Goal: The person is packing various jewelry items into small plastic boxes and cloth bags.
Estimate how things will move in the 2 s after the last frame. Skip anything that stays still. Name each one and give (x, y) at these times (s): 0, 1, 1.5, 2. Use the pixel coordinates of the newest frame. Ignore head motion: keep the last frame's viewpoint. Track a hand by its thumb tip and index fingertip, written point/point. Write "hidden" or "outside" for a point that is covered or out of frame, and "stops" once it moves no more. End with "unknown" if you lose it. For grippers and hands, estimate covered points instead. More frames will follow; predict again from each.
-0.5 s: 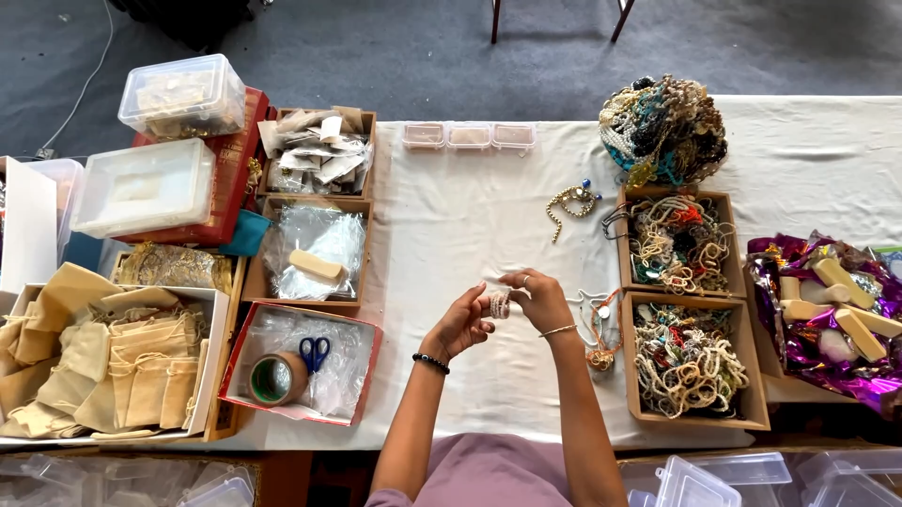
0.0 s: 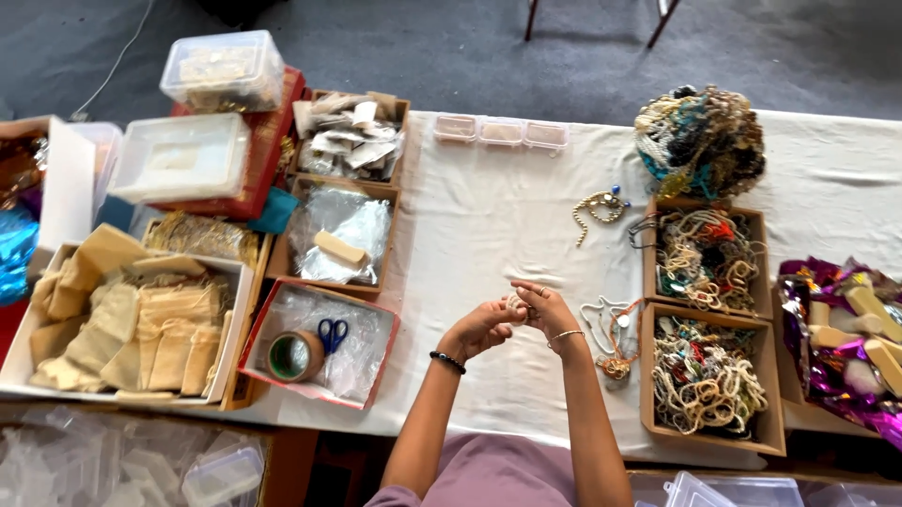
coiled pearl bead bracelet: (516, 303) (496, 298) (497, 296) (488, 299)
left hand: (520, 304)/(520, 310) (377, 299)/(379, 292) (298, 292)/(300, 295) (298, 302)/(300, 302)
right hand: (521, 289)/(512, 283) (498, 295)/(504, 286) (499, 294)/(509, 285) (488, 299)/(495, 286)

